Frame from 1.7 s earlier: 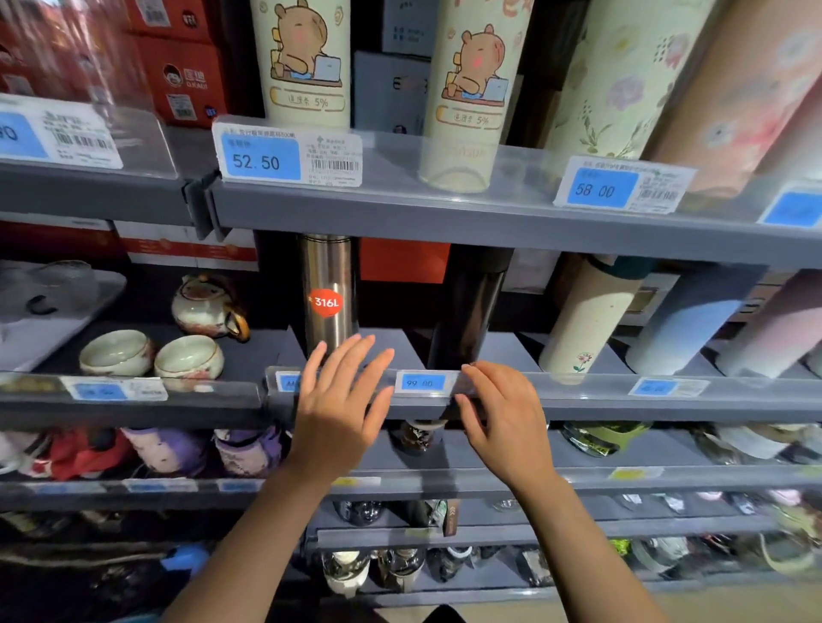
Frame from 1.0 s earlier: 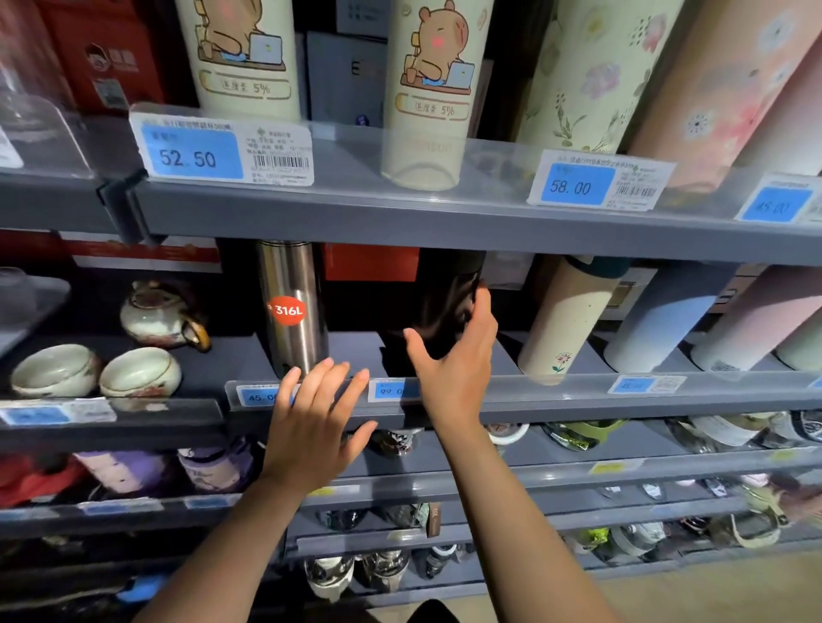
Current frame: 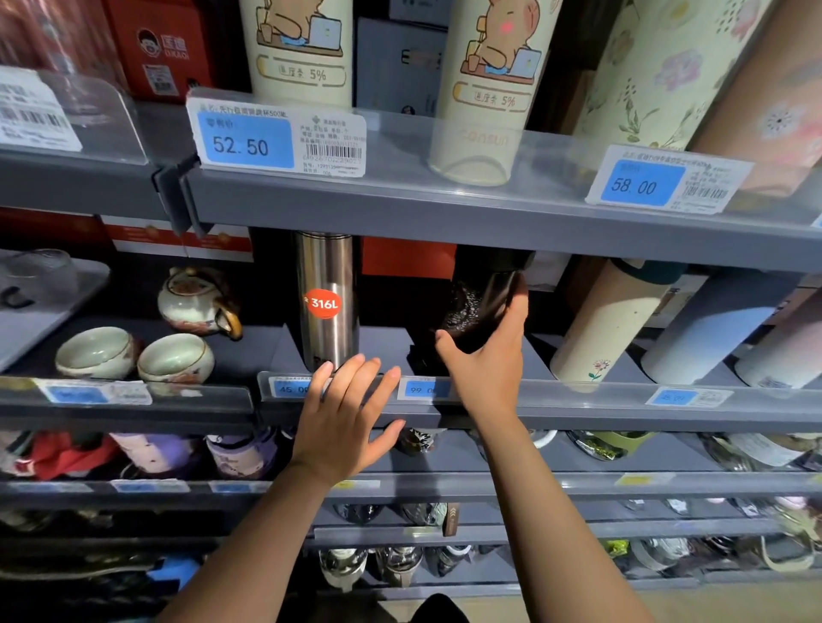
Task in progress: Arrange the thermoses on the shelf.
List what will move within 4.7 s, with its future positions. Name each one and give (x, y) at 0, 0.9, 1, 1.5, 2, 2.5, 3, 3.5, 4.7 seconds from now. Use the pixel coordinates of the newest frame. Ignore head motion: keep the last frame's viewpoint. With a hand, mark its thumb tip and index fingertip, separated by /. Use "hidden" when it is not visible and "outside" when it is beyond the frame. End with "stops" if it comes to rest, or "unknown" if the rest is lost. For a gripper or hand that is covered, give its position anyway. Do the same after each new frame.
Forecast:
left hand: (398, 408)/(389, 362) (398, 409)/(388, 363) (399, 409)/(389, 362) (400, 410)/(390, 362) (398, 411)/(389, 362) (397, 411)/(390, 362) (394, 410)/(389, 362) (438, 417)/(438, 380) (533, 418)/(531, 367)
right hand: (442, 332)/(514, 288) (436, 339)/(513, 290) (438, 340)/(515, 290) (441, 349)/(506, 285) (435, 353)/(505, 297) (438, 352)/(506, 298) (466, 374)/(512, 334) (519, 408)/(530, 377) (591, 343)/(655, 299)

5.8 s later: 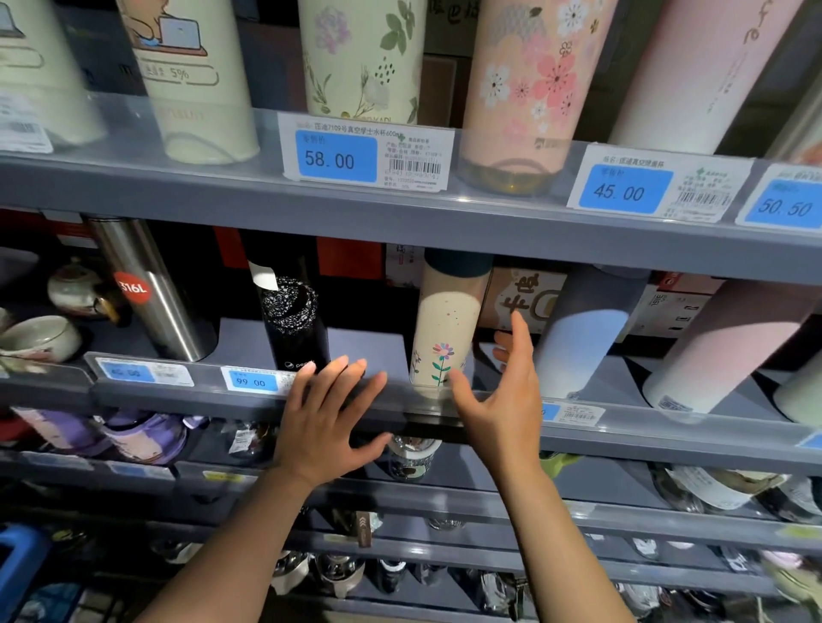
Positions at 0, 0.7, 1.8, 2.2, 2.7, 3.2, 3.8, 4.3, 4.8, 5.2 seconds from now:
cream floral thermos with teal lid: (448, 320) (437, 315) (426, 317) (429, 319) (429, 319) (429, 319) (418, 315) stops
left hand: (384, 421)/(375, 364) (380, 422)/(375, 363) (379, 424)/(373, 366) (385, 422)/(375, 365) (484, 433)/(510, 379) (406, 432)/(408, 387) (372, 422)/(369, 369) stops
right hand: (451, 369)/(516, 309) (411, 347)/(467, 298) (404, 342)/(454, 296) (487, 372)/(535, 323) (597, 357)/(645, 331) (419, 345)/(470, 300) (384, 346)/(451, 307) (387, 347)/(458, 305) (391, 350)/(447, 313) (388, 356)/(437, 316)

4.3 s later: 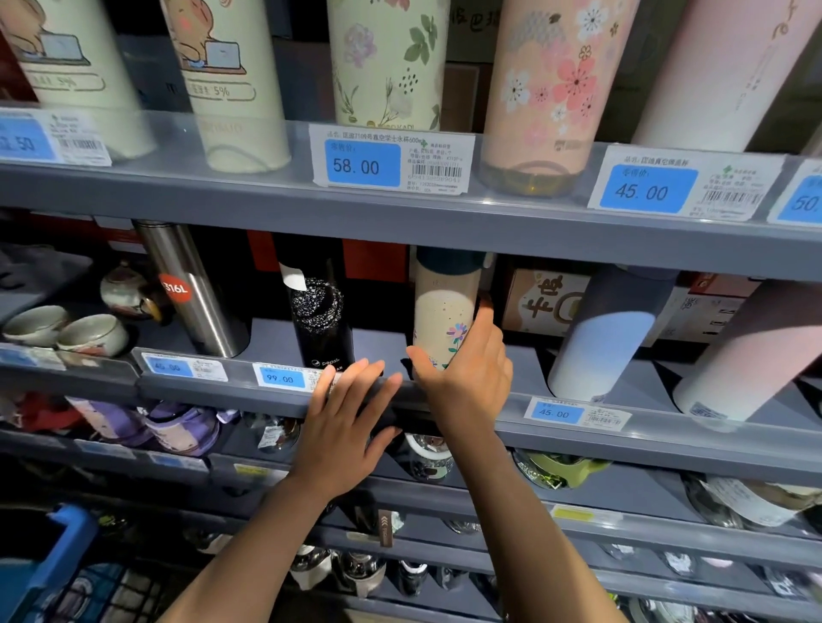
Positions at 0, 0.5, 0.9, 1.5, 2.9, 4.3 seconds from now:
left hand: (394, 421)/(393, 369) (394, 421)/(391, 370) (393, 421)/(390, 370) (479, 435)/(496, 394) (526, 437)/(540, 383) (524, 438)/(539, 384)
right hand: (410, 348)/(480, 307) (414, 350)/(468, 315) (410, 356)/(459, 318) (571, 376)/(645, 339) (565, 359)/(652, 321) (549, 354)/(646, 326)

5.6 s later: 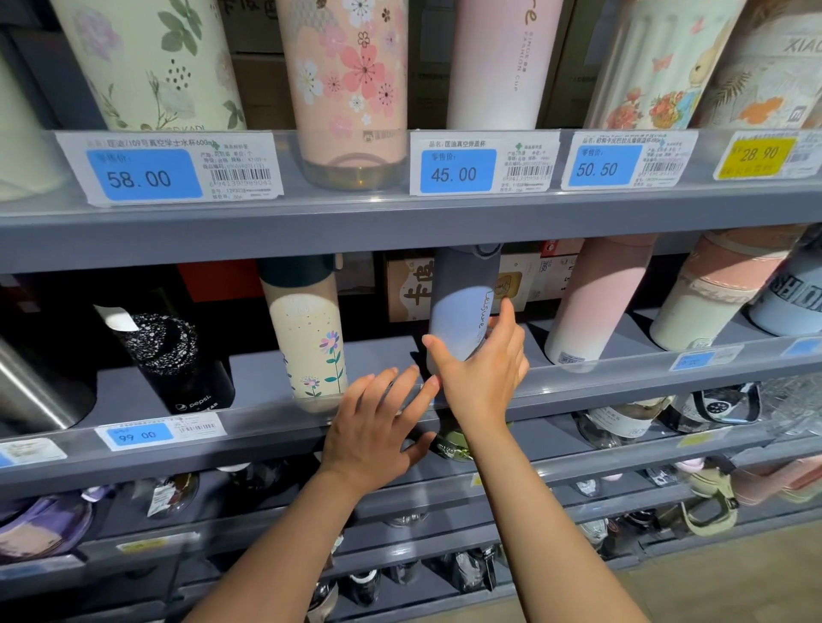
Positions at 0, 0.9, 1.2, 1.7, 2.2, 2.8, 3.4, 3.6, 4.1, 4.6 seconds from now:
pink gradient Leisure thermos: (597, 302) (597, 302) (597, 302) (597, 302) (597, 302) (597, 302) (594, 296) (585, 296) (582, 302) (577, 300)
left hand: (429, 422)/(428, 372) (428, 422)/(429, 371) (429, 422)/(428, 371) (422, 425)/(429, 376) (416, 424)/(429, 376) (508, 431)/(525, 375) (544, 411)/(540, 360) stops
right hand: (429, 333)/(506, 299) (428, 336)/(496, 299) (429, 341)/(499, 300) (422, 333)/(485, 295) (436, 344)/(481, 300) (544, 353)/(572, 313) (583, 321)/(610, 289) (567, 322)/(603, 282) (567, 326)/(606, 283) (567, 331)/(608, 280)

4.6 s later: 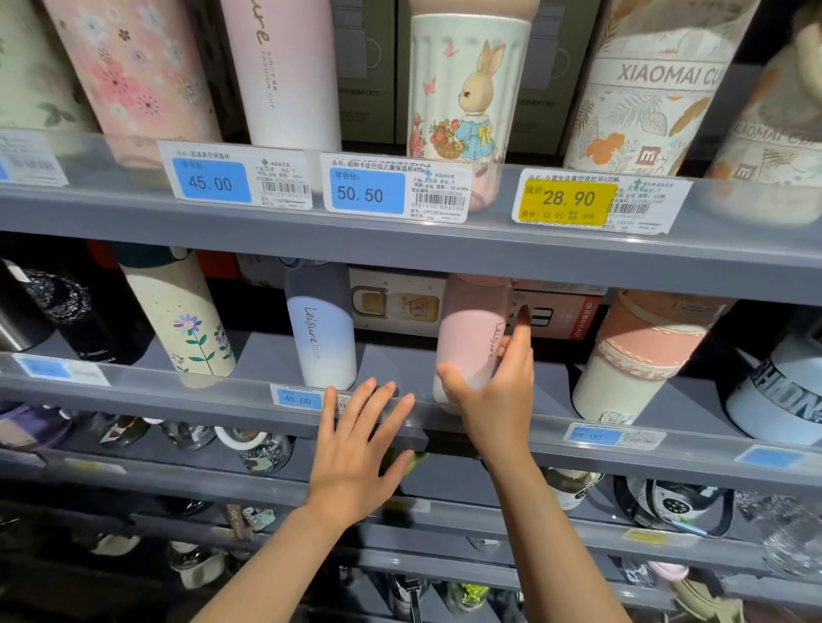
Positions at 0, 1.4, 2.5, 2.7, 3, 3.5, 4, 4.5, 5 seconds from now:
pink gradient Leisure thermos: (471, 337) (451, 336) stops
left hand: (406, 446)/(404, 390) (409, 450)/(406, 393) (530, 457)/(551, 400) (530, 462)/(549, 403) (510, 477)/(550, 403) (558, 446)/(552, 402) (560, 445)/(546, 409) stops
right hand: (440, 366)/(510, 322) (426, 373)/(500, 322) (594, 359)/(684, 338) (596, 358)/(689, 342) (597, 351)/(694, 352) (619, 384)/(694, 332) (600, 387)/(678, 337) (602, 390)/(685, 335) (602, 388)/(689, 337)

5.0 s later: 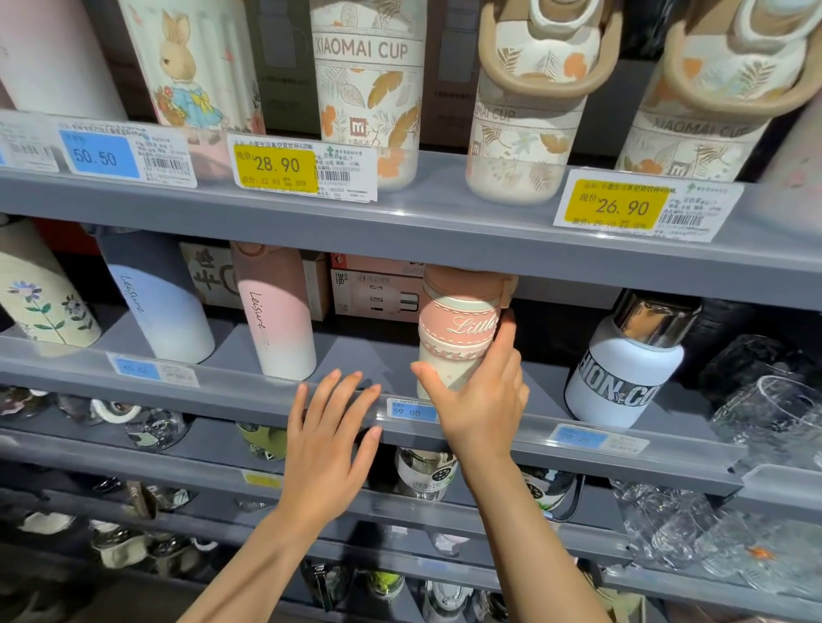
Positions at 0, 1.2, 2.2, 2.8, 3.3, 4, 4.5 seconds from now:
pink and cream bunny thermos: (460, 329) (456, 331) (448, 330) (443, 336) stops
left hand: (374, 424)/(374, 385) (371, 426)/(372, 385) (375, 428)/(370, 383) (507, 449)/(522, 406) (515, 443)/(521, 403) stops
right hand: (412, 363)/(504, 318) (426, 372)/(502, 318) (419, 372)/(491, 317) (645, 401)/(717, 383) (593, 379)/(681, 345) (592, 376)/(658, 338) (586, 373)/(669, 335)

